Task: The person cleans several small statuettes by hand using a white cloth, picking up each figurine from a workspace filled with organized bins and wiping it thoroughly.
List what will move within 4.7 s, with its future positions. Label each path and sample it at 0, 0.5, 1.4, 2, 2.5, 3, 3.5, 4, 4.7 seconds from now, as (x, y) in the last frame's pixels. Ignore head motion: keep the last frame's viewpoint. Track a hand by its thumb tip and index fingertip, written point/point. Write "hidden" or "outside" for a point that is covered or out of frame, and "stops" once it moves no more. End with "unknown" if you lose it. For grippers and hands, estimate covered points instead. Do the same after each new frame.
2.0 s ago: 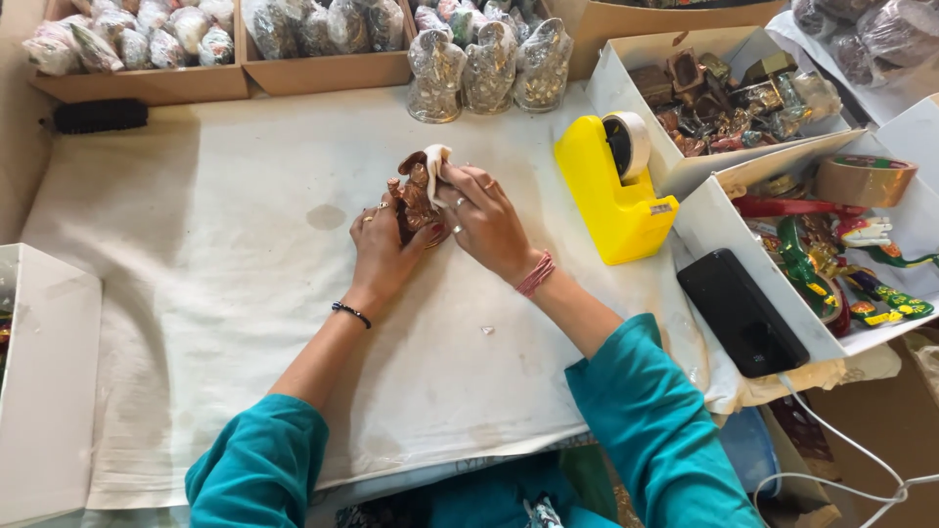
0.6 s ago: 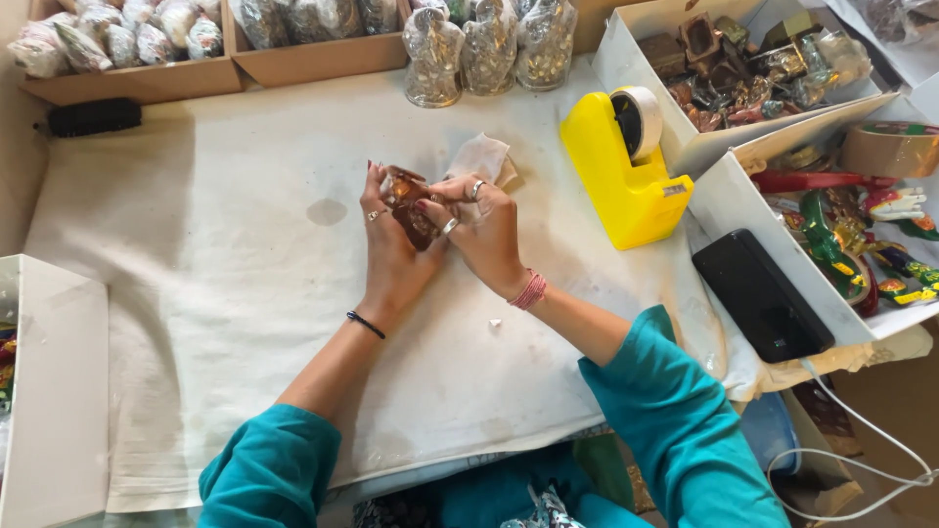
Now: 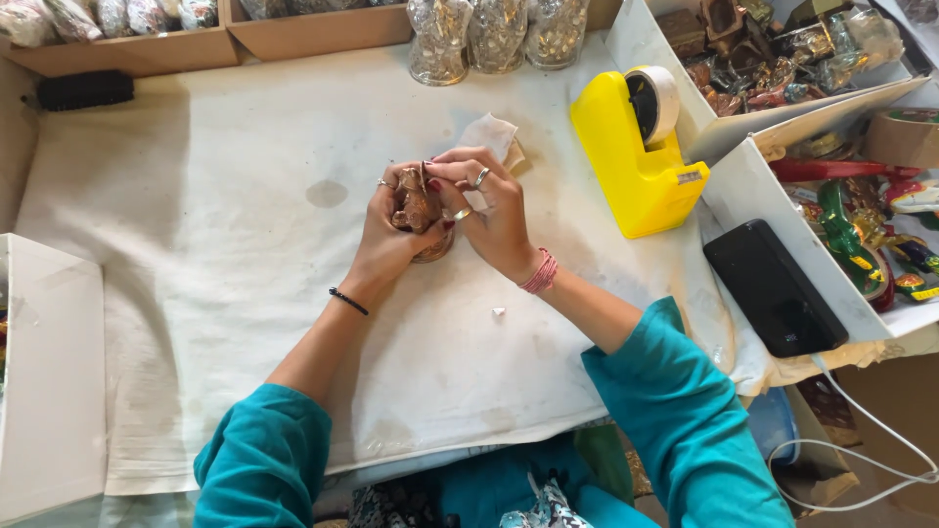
copper-colored statuette: (417, 205) (416, 206) (414, 205) (407, 185) (421, 195) (434, 195) (433, 210) (415, 208) (408, 205)
white wiping cloth: (490, 142) (490, 142) (490, 142) (479, 114) (435, 158) (440, 155) (423, 157) (419, 135) (418, 126)
left hand: (449, 225)/(428, 172) (447, 226)/(427, 173) (445, 226)/(425, 174) (436, 202)/(383, 157) (451, 225)/(379, 142) (457, 230)/(408, 155) (454, 241)/(414, 178) (437, 226)/(413, 188) (433, 217)/(397, 166)
right hand: (443, 181)/(436, 168) (441, 187)/(434, 174) (442, 193)/(441, 180) (491, 139)/(483, 124) (456, 166)/(448, 141) (463, 163)/(449, 144) (454, 179)/(431, 157) (427, 202)/(402, 173) (427, 208)/(404, 167)

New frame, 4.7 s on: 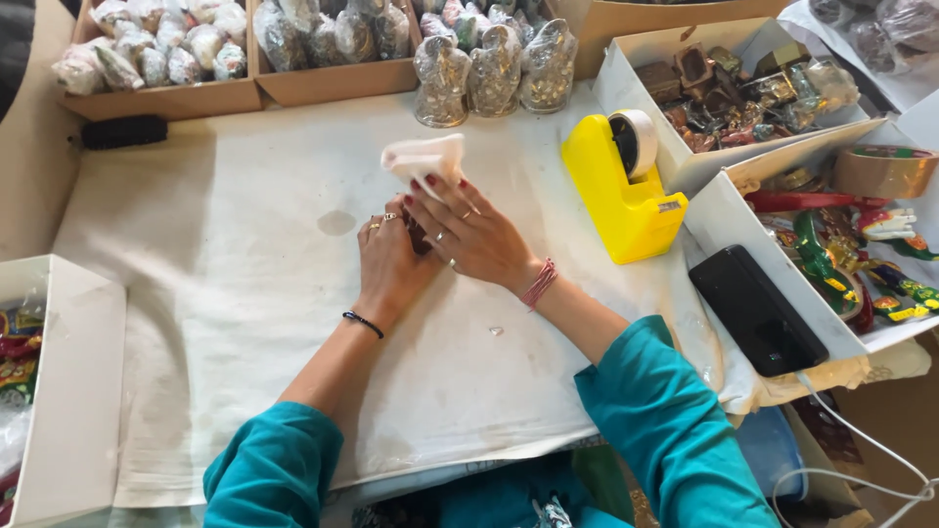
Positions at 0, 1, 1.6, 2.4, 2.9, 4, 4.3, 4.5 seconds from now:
copper-colored statuette: (415, 230) (425, 205) (424, 204) (428, 206) (429, 204) (431, 197) (429, 206) (426, 205)
white wiping cloth: (424, 158) (448, 155) (442, 189) (450, 192) (447, 192) (441, 196) (447, 206) (444, 197)
right hand: (432, 232)/(412, 195) (452, 211)/(450, 182) (460, 224)/(447, 196) (461, 215)/(446, 203) (457, 226)/(443, 214) (446, 236)/(433, 223) (455, 224)/(438, 213) (459, 219)/(440, 210)

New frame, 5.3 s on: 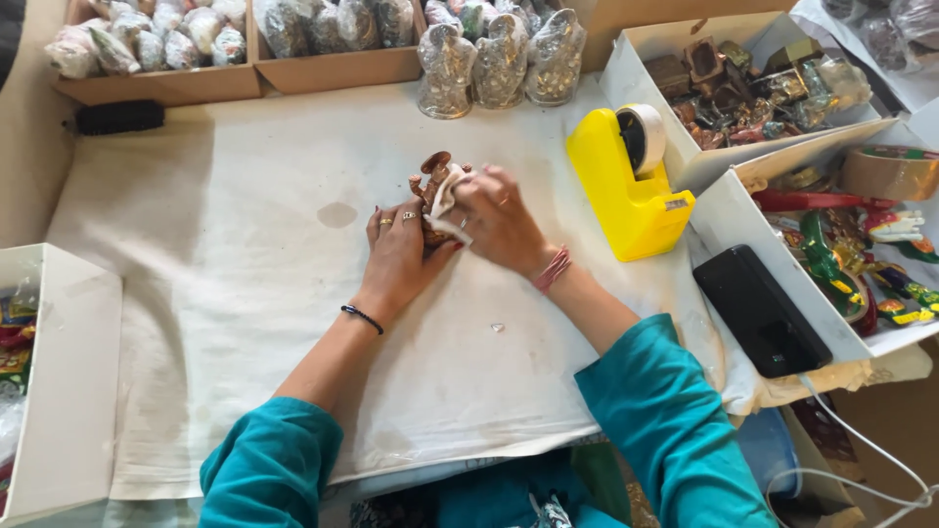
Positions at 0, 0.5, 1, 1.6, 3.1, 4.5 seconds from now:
copper-colored statuette: (434, 198) (440, 196) (439, 193) (442, 197) (439, 185) (456, 199)
white wiping cloth: (446, 199) (456, 199) (446, 205) (466, 194) (420, 218) (477, 174)
left hand: (454, 248)/(419, 196) (458, 247)/(421, 194) (454, 248)/(422, 196) (457, 246)/(423, 193) (414, 213)/(400, 204) (476, 243)/(432, 194)
right hand: (449, 220)/(447, 211) (463, 225)/(452, 211) (452, 228)/(441, 217) (474, 218)/(465, 205) (441, 232)/(431, 204) (493, 183)/(488, 176)

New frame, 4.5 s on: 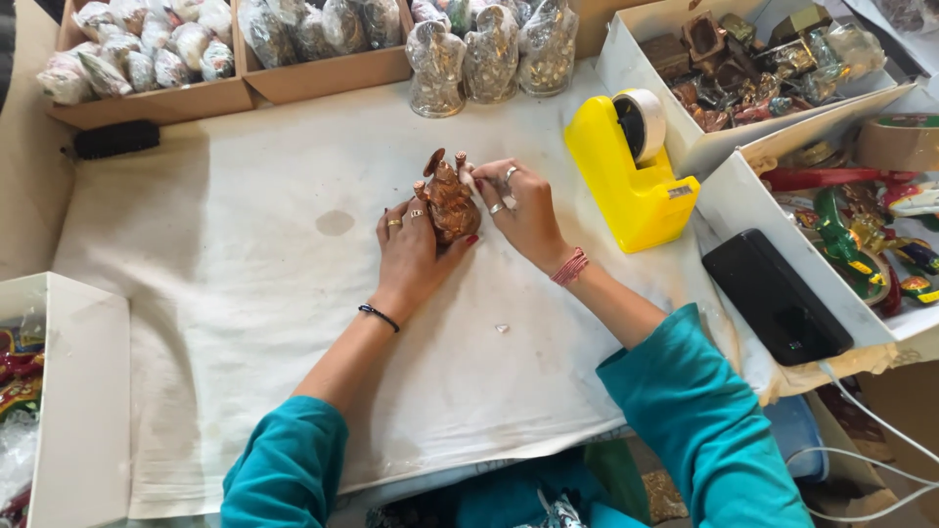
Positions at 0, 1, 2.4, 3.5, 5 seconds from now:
white wiping cloth: (468, 175) (457, 190) (462, 175) (471, 178) (440, 212)
right hand: (485, 183)/(480, 176) (472, 197)/(466, 174) (462, 201)/(457, 198) (475, 203)/(468, 195) (447, 218)/(449, 206)

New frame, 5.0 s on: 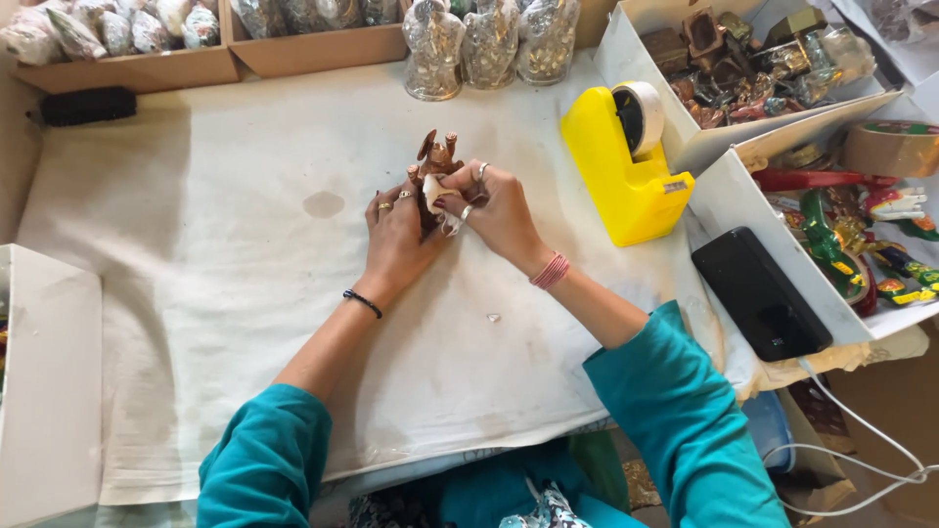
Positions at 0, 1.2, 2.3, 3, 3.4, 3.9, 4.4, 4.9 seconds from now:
copper-colored statuette: (434, 176) (442, 194) (446, 186) (433, 179) (405, 61) (376, 158) (376, 170) (378, 172)
white wiping cloth: (437, 194) (435, 155) (456, 148) (452, 144) (449, 27) (391, 130) (389, 139) (394, 157)
left hand: (451, 227)/(423, 175) (453, 227)/(428, 188) (449, 230)/(425, 177) (480, 220)/(451, 194) (462, 115)/(400, 58) (426, 186)/(385, 162) (426, 192)/(385, 166) (429, 198)/(390, 175)
right hand: (444, 201)/(447, 188) (448, 166)/(448, 156) (468, 156)/(458, 141) (455, 154)/(451, 145) (449, 45)/(452, 22) (394, 143)/(400, 122) (383, 146)/(393, 140) (404, 156)/(395, 144)

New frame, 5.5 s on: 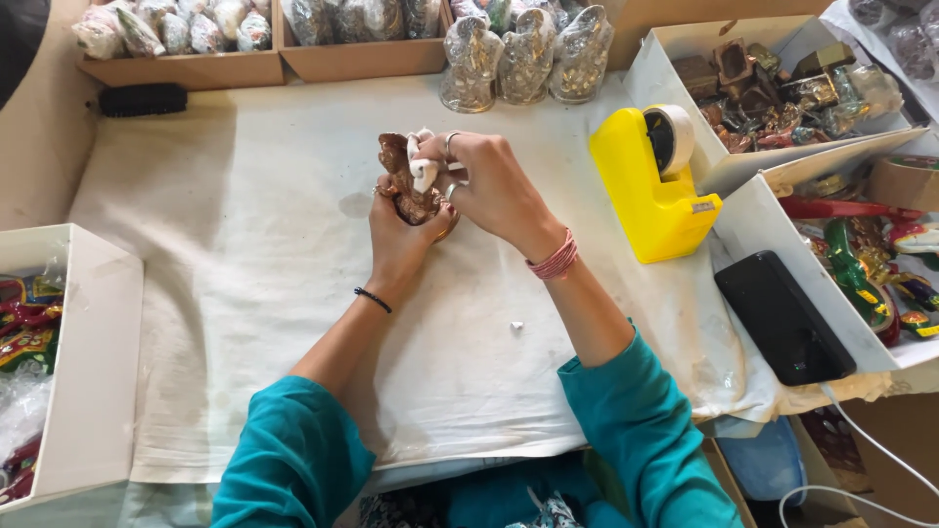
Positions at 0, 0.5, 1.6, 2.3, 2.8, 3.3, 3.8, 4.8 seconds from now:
copper-colored statuette: (408, 183) (440, 193) (459, 217) (412, 173) (412, 170) (404, 175) (430, 184) (420, 174)
white wiping cloth: (423, 161) (466, 119) (452, 147) (459, 154) (469, 149) (460, 135) (463, 136) (465, 156)
left hand: (450, 206)/(421, 178) (470, 225)/(446, 192) (485, 241)/(454, 204) (449, 199)/(429, 185) (449, 201)/(429, 187) (443, 199)/(420, 182) (459, 216)/(431, 187) (454, 208)/(415, 160)
right hand: (442, 174)/(421, 151) (479, 130)/(467, 122) (460, 150)/(451, 141) (462, 151)/(462, 144) (470, 149)/(470, 136) (457, 131)/(467, 123) (462, 131)/(471, 125) (465, 152)/(461, 144)

